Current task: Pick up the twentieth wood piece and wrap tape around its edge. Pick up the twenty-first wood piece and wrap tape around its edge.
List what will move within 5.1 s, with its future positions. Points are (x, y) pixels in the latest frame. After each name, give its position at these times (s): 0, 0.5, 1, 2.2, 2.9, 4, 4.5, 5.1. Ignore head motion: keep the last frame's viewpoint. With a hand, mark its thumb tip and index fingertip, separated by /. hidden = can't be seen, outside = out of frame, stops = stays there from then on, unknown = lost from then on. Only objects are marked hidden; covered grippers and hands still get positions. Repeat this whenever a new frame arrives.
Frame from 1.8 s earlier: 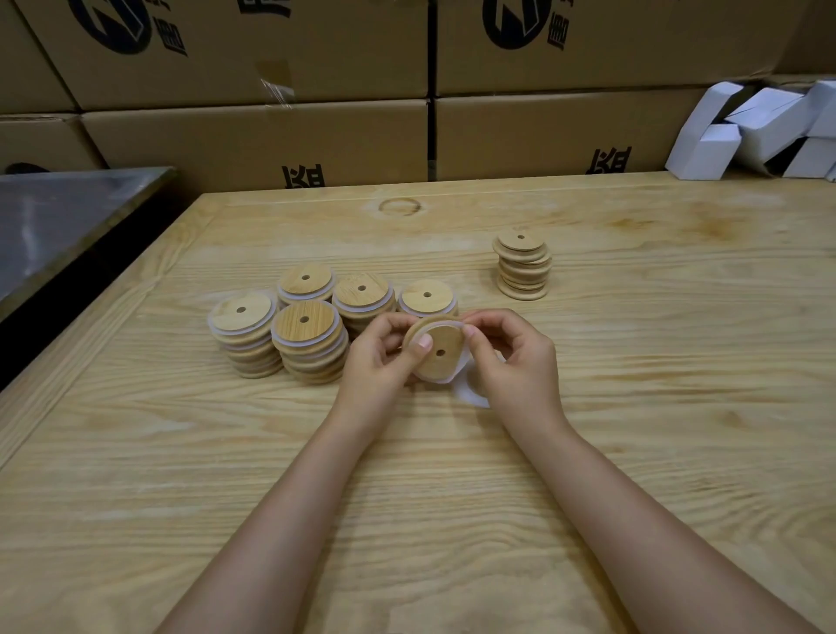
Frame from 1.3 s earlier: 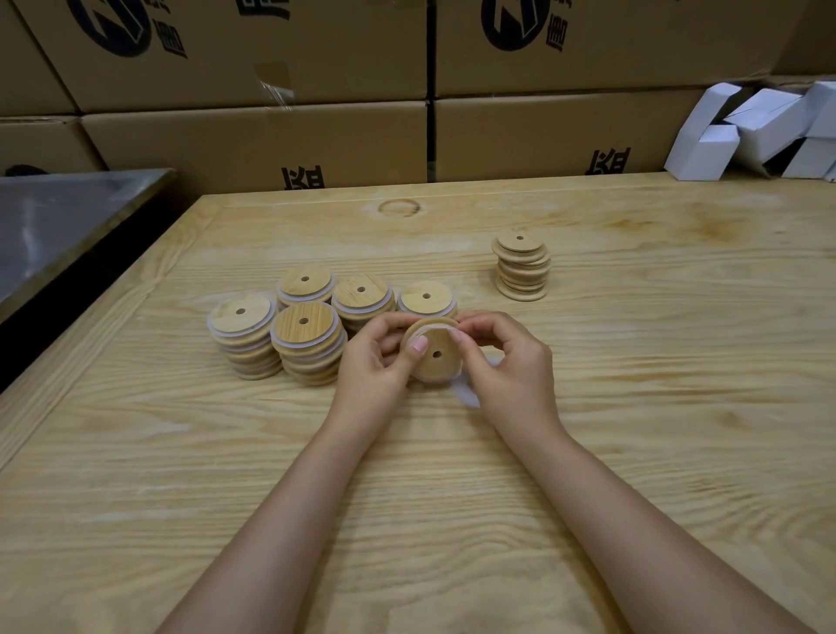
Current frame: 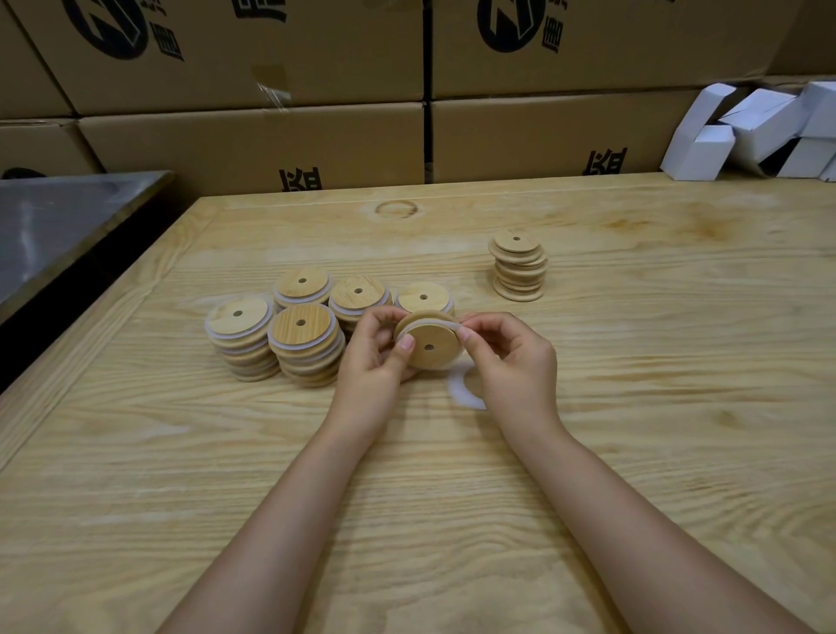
round wooden lid with hole: (428, 342) (427, 345) (417, 340) (447, 297) (419, 288) stops
round wooden lid with hole: (516, 242) (516, 242) (516, 242) (516, 242) (516, 242) (473, 259) (422, 339) (411, 336)
white translucent tape ring: (428, 344) (427, 345) (417, 340) (448, 298) (419, 290) stops
left hand: (409, 336)/(410, 318) (408, 333)/(409, 318) (395, 323)/(408, 309) (382, 318)/(412, 335) (379, 321)/(405, 338) (389, 312)/(419, 336) (409, 329)/(432, 338) (402, 330)/(417, 330)
right hand: (461, 330)/(460, 329) (457, 333)/(455, 330) (452, 339)/(441, 312) (421, 312)/(457, 270) (409, 286)/(446, 248) (487, 275)/(483, 252) (432, 376)/(432, 343) (482, 365)/(471, 357)

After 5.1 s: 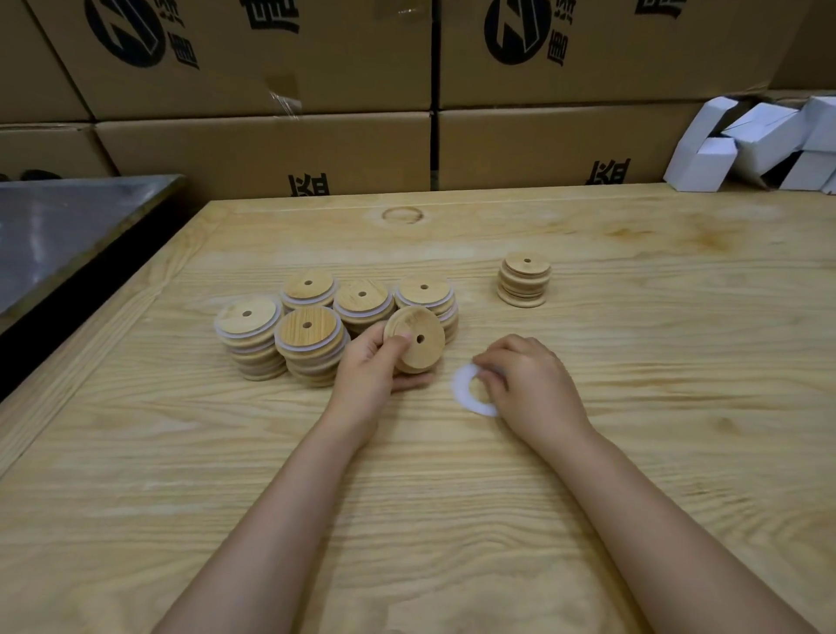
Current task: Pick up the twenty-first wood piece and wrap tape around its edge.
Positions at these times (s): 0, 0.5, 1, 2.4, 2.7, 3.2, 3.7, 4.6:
round wooden lid with hole: (415, 339) (434, 348) (443, 360) (445, 364) (444, 361) (444, 357) (447, 353) (436, 342)
white translucent tape ring: (483, 390) (473, 381) (449, 364) (449, 366) (447, 365) (446, 361) (450, 355) (439, 343)
left hand: (406, 332)/(422, 333) (426, 341)/(437, 314) (444, 352)/(447, 342) (428, 348)/(424, 351) (424, 339)/(419, 345) (417, 338)/(412, 349) (415, 344)/(414, 350) (419, 342)/(421, 336)
right hand: (485, 368)/(474, 360) (471, 354)/(470, 354) (461, 351)/(467, 350) (465, 343)/(464, 347) (466, 343)/(466, 347) (469, 343)/(468, 346) (473, 342)/(473, 345) (462, 347)/(469, 349)

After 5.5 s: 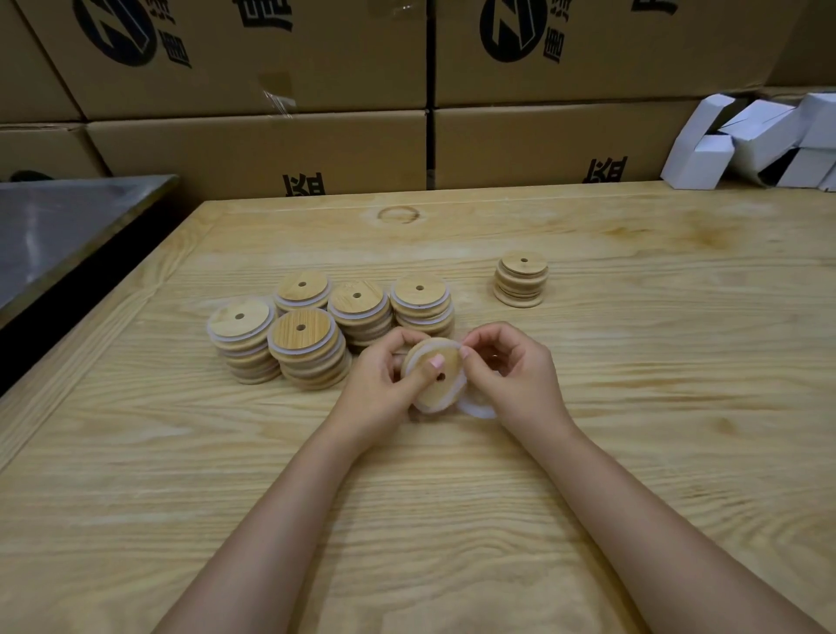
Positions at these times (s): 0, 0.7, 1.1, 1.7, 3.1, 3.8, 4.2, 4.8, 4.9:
round wooden lid with hole: (436, 375) (429, 356) (426, 357) (440, 364) (430, 355) (428, 355) (426, 352) stops
white translucent tape ring: (436, 376) (430, 358) (426, 361) (441, 367) (430, 357) (429, 356) (427, 353) (422, 350) (421, 350)
left hand: (440, 360)/(438, 346) (423, 352)/(425, 332) (419, 351)/(420, 332) (437, 349)/(440, 334) (428, 352)/(429, 330) (419, 346)/(416, 330) (417, 344)/(412, 329) (406, 334)/(412, 319) (402, 331)/(410, 316)
right hand: (458, 352)/(462, 350) (457, 350)/(456, 349) (455, 352)/(451, 349) (462, 346)/(458, 341) (459, 349)/(460, 347) (453, 346)/(458, 341) (457, 349)/(458, 347) (460, 343)/(452, 336) (459, 347)/(446, 334)

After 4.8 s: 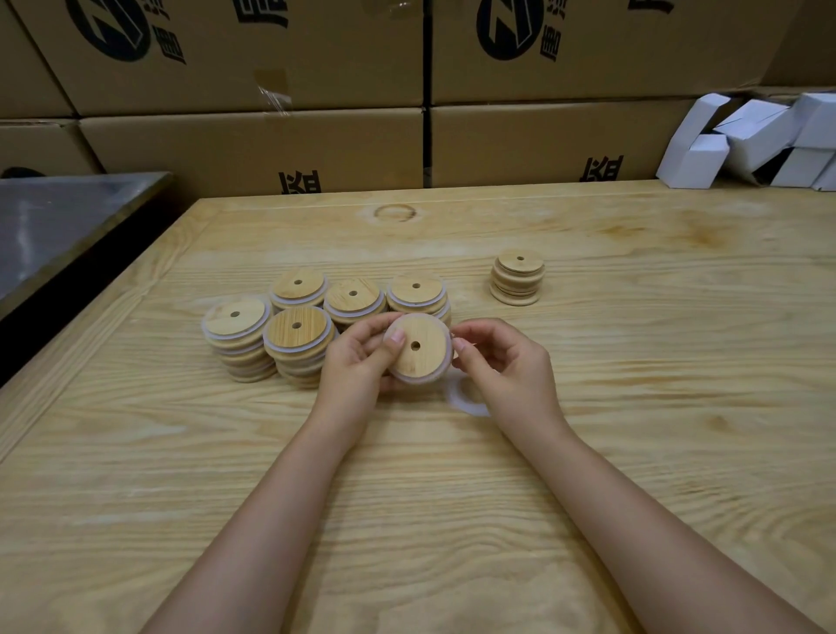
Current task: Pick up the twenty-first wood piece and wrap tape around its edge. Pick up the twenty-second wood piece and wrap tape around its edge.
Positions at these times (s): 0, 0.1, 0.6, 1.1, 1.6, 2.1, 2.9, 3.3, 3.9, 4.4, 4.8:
round wooden lid with hole: (418, 348) (417, 348) (416, 346) (478, 336) (493, 326) (475, 315) stops
round wooden lid with hole: (520, 261) (520, 261) (520, 261) (520, 261) (520, 261) (520, 261) (516, 266) (522, 273) (413, 334) (415, 337) (421, 339)
white translucent tape ring: (418, 348) (417, 348) (416, 347) (479, 336) (494, 327) (476, 317) stops
left hand: (402, 332)/(408, 317) (398, 329)/(407, 313) (402, 331)/(409, 312) (407, 327)/(418, 317) (399, 322)/(420, 332) (398, 321)/(418, 333) (396, 326)/(416, 334) (400, 329)/(418, 334) (400, 329)/(419, 347) (409, 334)/(421, 343) (418, 338)/(424, 329)
right hand: (456, 341)/(448, 333) (455, 344)/(443, 332) (423, 368)/(438, 312) (441, 354)/(480, 301) (465, 329)/(508, 291) (464, 319)/(498, 281) (535, 303)/(527, 264) (534, 289)/(535, 272) (427, 355)/(424, 339) (468, 367)/(461, 357) (475, 365)/(461, 362)

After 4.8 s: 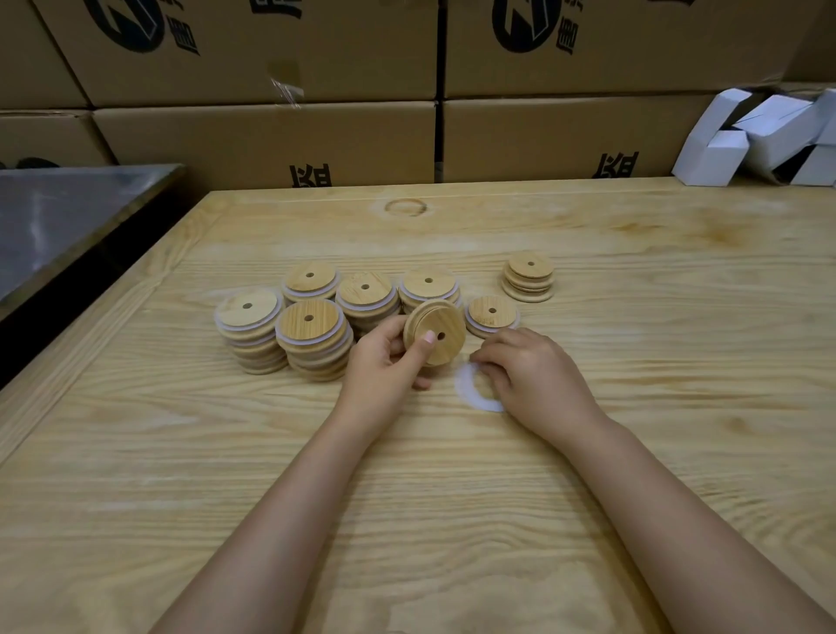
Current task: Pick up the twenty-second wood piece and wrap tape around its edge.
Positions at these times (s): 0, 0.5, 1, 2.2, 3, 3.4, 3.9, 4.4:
round wooden lid with hole: (435, 333) (437, 343) (448, 349) stops
white translucent tape ring: (487, 384) (470, 367) (452, 362) (456, 353) (454, 351) (455, 353) (453, 351) (448, 350)
left hand: (431, 333)/(437, 324) (432, 340)/(437, 311) (434, 345)/(434, 332) (431, 333)/(426, 337) (426, 330)/(419, 340) (424, 331)/(421, 343) (424, 334)/(420, 343) (435, 342)/(433, 322)
right hand: (487, 361)/(473, 359) (491, 340)/(482, 340) (466, 341)/(466, 338) (478, 331)/(477, 329) (478, 328)/(476, 326) (478, 329)/(475, 329) (476, 330)/(474, 331) (470, 335)/(474, 334)

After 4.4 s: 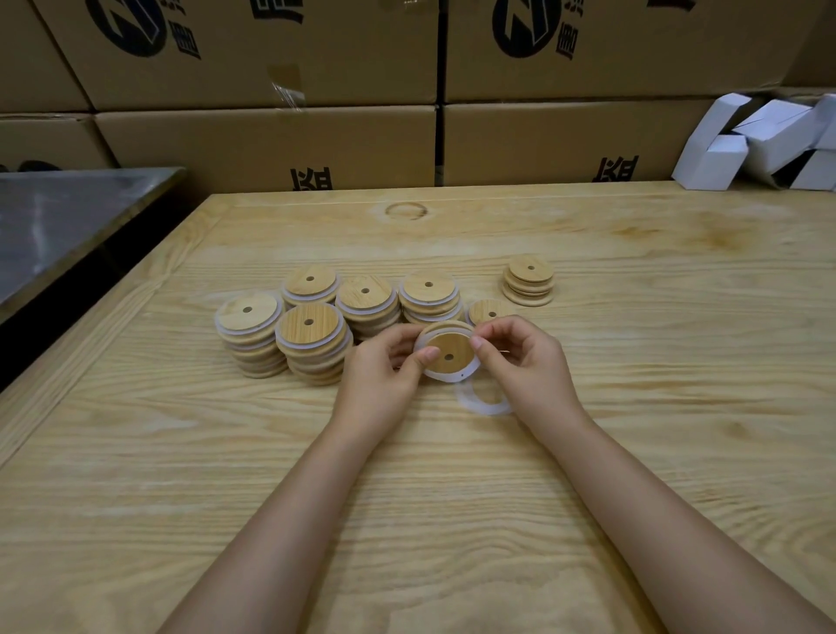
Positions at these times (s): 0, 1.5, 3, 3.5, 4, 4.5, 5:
round wooden lid with hole: (448, 352) (434, 352) (432, 347) (429, 344) (441, 351) (434, 343) (437, 355)
white translucent tape ring: (448, 354) (435, 354) (432, 351) (429, 347) (444, 352) (434, 345) (439, 357)
right hand: (470, 340)/(474, 339) (458, 342)/(464, 336) (458, 347)/(456, 341) (457, 344)/(458, 341) (467, 339)/(468, 336) (470, 337)/(468, 338) (464, 337)/(464, 332)

